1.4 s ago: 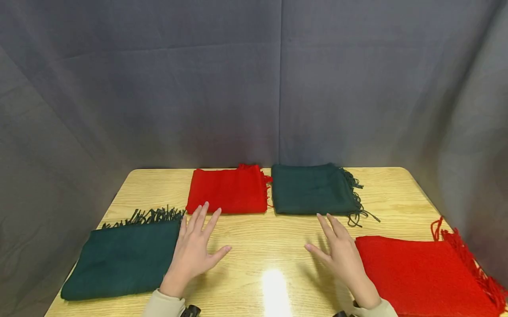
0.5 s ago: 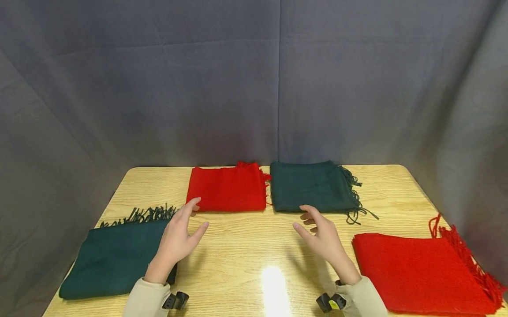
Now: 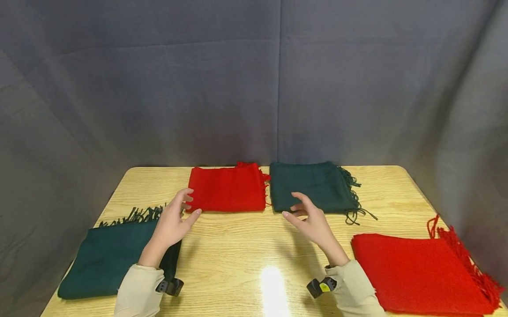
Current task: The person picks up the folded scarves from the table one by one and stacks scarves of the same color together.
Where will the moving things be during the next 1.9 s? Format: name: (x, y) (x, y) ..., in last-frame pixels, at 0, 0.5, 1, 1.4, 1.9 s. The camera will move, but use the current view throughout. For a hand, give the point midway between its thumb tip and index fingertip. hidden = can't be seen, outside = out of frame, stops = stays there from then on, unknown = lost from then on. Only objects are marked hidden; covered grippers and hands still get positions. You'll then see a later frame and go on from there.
left hand: (202, 199) (197, 189) (195, 178) (195, 175) (194, 173)
right hand: (287, 201) (281, 192) (277, 181) (272, 177) (266, 174)

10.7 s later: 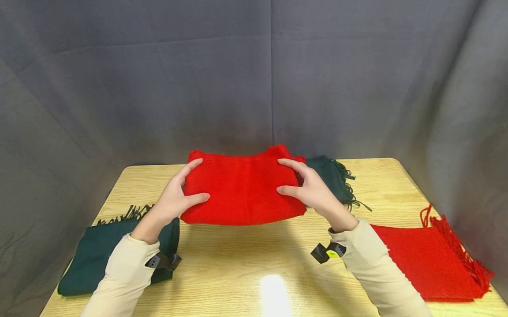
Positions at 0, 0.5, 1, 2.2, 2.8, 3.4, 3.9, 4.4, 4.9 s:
folded red scarf with fringe: (244, 188) (250, 193) (256, 199) (264, 225) (266, 240) (266, 251) (266, 257) stops
left hand: (210, 176) (214, 180) (218, 186) (226, 211) (229, 224) (232, 234) (232, 240) (232, 242) (229, 244)
right hand: (278, 174) (286, 179) (293, 185) (299, 211) (299, 225) (297, 236) (298, 240) (302, 243) (310, 242)

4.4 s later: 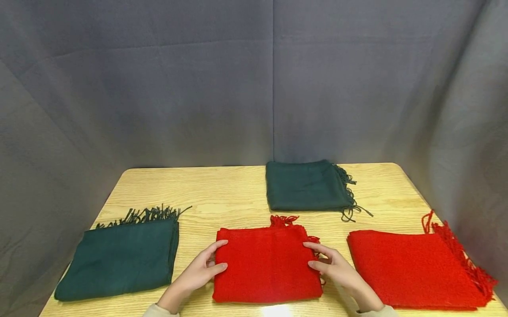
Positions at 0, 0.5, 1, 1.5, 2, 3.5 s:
left hand: (231, 246) (229, 248) (230, 245) (244, 241) (256, 238) (311, 232)
right hand: (303, 248) (310, 248) (320, 255) (332, 254) (344, 251) (394, 241)

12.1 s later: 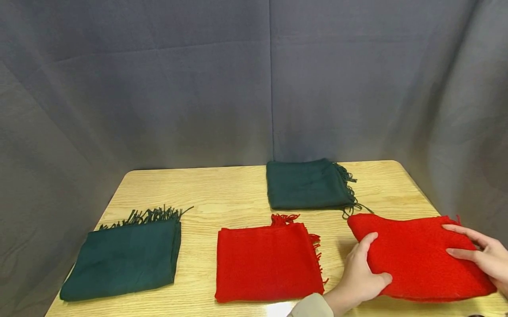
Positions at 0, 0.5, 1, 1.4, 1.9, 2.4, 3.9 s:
folded red scarf with fringe: (421, 257) (422, 256) (421, 254) (420, 252) (418, 251) (413, 248) (399, 244)
left hand: (378, 247) (379, 247) (379, 244) (379, 243) (377, 241) (372, 240) (354, 233)

